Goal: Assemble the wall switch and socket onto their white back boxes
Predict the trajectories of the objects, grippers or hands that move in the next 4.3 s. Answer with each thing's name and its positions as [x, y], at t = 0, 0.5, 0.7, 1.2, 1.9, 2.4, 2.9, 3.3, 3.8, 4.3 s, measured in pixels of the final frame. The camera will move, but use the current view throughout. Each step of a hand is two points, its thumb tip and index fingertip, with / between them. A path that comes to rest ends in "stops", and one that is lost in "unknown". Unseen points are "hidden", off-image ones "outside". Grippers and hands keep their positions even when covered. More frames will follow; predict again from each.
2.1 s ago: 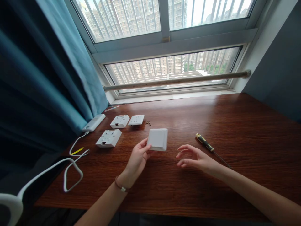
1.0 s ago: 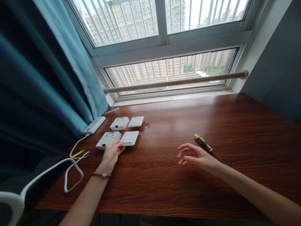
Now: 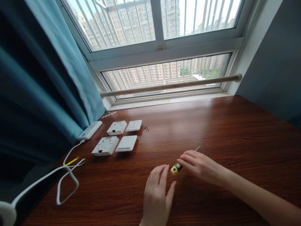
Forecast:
yellow and black screwdriver: [181, 164] [160, 150] [146, 139] [142, 137] [143, 136] [143, 138] stops
left hand: [171, 183]/[170, 168] [157, 162]/[156, 163] [144, 147]/[142, 150] [142, 143]/[139, 145] [145, 144]/[140, 145] [142, 144]/[140, 146] [143, 146]/[140, 147] [166, 156]/[166, 143] [185, 176]/[181, 149] [184, 170]/[188, 159]
right hand: [186, 165]/[180, 165] [187, 170]/[176, 166] [186, 169]/[176, 166] [182, 173]/[176, 171] [183, 170]/[176, 168] [183, 172]/[176, 169] [183, 174]/[176, 171] [182, 176]/[173, 166] [180, 191]/[171, 161] [175, 179]/[165, 163]

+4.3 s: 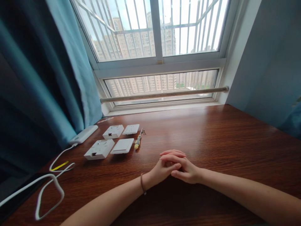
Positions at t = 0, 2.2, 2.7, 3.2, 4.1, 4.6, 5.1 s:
yellow and black screwdriver: [138, 141] [138, 141] [138, 141] [138, 141] [138, 141] [138, 141] [140, 134]
left hand: [181, 166]/[184, 156] [176, 153]/[175, 142] [176, 153]/[175, 142] [172, 152]/[169, 137] [181, 160]/[181, 154] [154, 141]/[151, 141] [140, 139]/[140, 141]

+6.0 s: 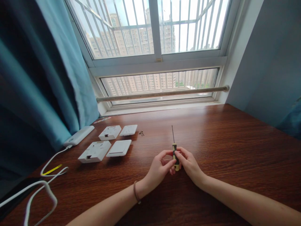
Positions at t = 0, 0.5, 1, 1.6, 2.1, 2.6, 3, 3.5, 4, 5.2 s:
wall switch with dark grey mechanism: [119, 148] [119, 148] [119, 148] [119, 148] [119, 148] [122, 148] [132, 149] [179, 151] stops
yellow and black screwdriver: [175, 153] [201, 129] [209, 135] [209, 137] [213, 142] stops
left hand: [178, 160]/[177, 155] [179, 167]/[179, 161] [179, 169]/[181, 165] [179, 170]/[181, 167] [144, 137]/[144, 134] [121, 143]/[118, 147] [136, 142]/[133, 149] [174, 145]/[171, 142] [177, 168]/[172, 139] [178, 163]/[170, 139]
right hand: [175, 152]/[172, 154] [201, 131]/[201, 133] [213, 138]/[214, 138] [212, 140]/[213, 139] [187, 146]/[185, 139] [177, 161]/[172, 157] [176, 162]/[171, 155] [182, 144]/[180, 141] [183, 145]/[180, 143] [181, 161]/[176, 141]

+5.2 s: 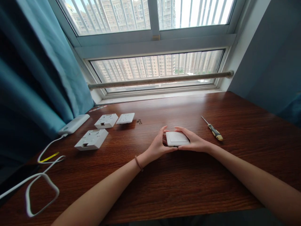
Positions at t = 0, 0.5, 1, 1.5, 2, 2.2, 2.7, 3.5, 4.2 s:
wall switch with dark grey mechanism: [177, 139] [175, 138] [177, 141] [178, 143] [179, 144] [179, 144] [180, 143] [180, 143] [182, 143]
yellow and black screwdriver: [213, 130] [213, 130] [213, 130] [213, 130] [213, 130] [213, 130] [213, 130] [215, 131] [210, 125]
white square switch frame: [177, 138] [177, 136] [179, 133] [189, 124] [190, 127] [189, 127] [193, 120] [196, 119] [196, 119]
left hand: [176, 150]/[168, 127] [174, 146]/[166, 125] [176, 152]/[170, 125] [178, 154]/[170, 127] [178, 155]/[174, 130] [178, 155]/[174, 131] [179, 155]/[176, 132] [179, 155]/[176, 132] [183, 153]/[181, 131]
right hand: [179, 148]/[175, 128] [176, 143]/[176, 128] [179, 137]/[178, 126] [189, 132]/[188, 117] [191, 134]/[185, 122] [188, 135]/[183, 123] [195, 127]/[188, 122] [207, 127]/[213, 127] [206, 127]/[202, 124]

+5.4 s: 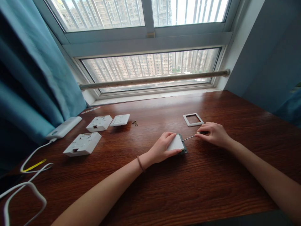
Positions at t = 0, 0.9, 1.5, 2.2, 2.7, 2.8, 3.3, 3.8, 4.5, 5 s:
yellow and black screwdriver: [200, 134] [197, 134] [200, 131] [197, 134] [204, 125] [205, 140] [193, 155] [205, 125] [197, 136] [196, 138]
white switch rocker: hidden hidden hidden hidden [179, 141] [179, 141] [182, 137] [197, 120] stops
left hand: [181, 152]/[179, 135] [179, 149]/[176, 130] [180, 149]/[176, 130] [179, 150]/[176, 131] [182, 152]/[179, 132] [182, 153]/[179, 133] [182, 154]/[176, 130] [179, 157]/[177, 132] [175, 154]/[177, 136] [175, 154]/[175, 134]
right hand: [196, 135]/[198, 134] [192, 135]/[198, 142] [199, 133]/[201, 130] [194, 134]/[196, 135] [196, 133]/[201, 131] [192, 140]/[195, 138] [190, 145]/[184, 142] [204, 124]/[200, 121] [192, 139]/[200, 135] [188, 139]/[198, 142]

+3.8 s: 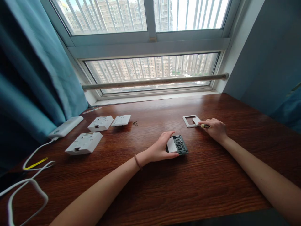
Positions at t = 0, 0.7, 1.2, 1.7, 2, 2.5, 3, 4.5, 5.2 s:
yellow and black screwdriver: [204, 126] [196, 136] [195, 138] [191, 151] [187, 155] [201, 126] [204, 122] [209, 133] [209, 133]
white switch rocker: [171, 145] [171, 144] [170, 142] [171, 142] [175, 141] [194, 122] stops
left hand: [178, 156]/[177, 132] [175, 153]/[177, 137] [174, 154]/[174, 134] [176, 156]/[174, 136] [178, 159]/[173, 128] [178, 160]/[175, 129] [178, 159]/[175, 129] [175, 161]/[169, 132] [154, 137]/[148, 119]
right hand: [203, 125]/[199, 123] [191, 140]/[199, 136] [187, 139]/[197, 142] [185, 147]/[184, 141] [185, 148]/[179, 146] [199, 125]/[195, 123] [200, 121]/[199, 126] [188, 138]/[187, 126] [183, 153]/[181, 131]

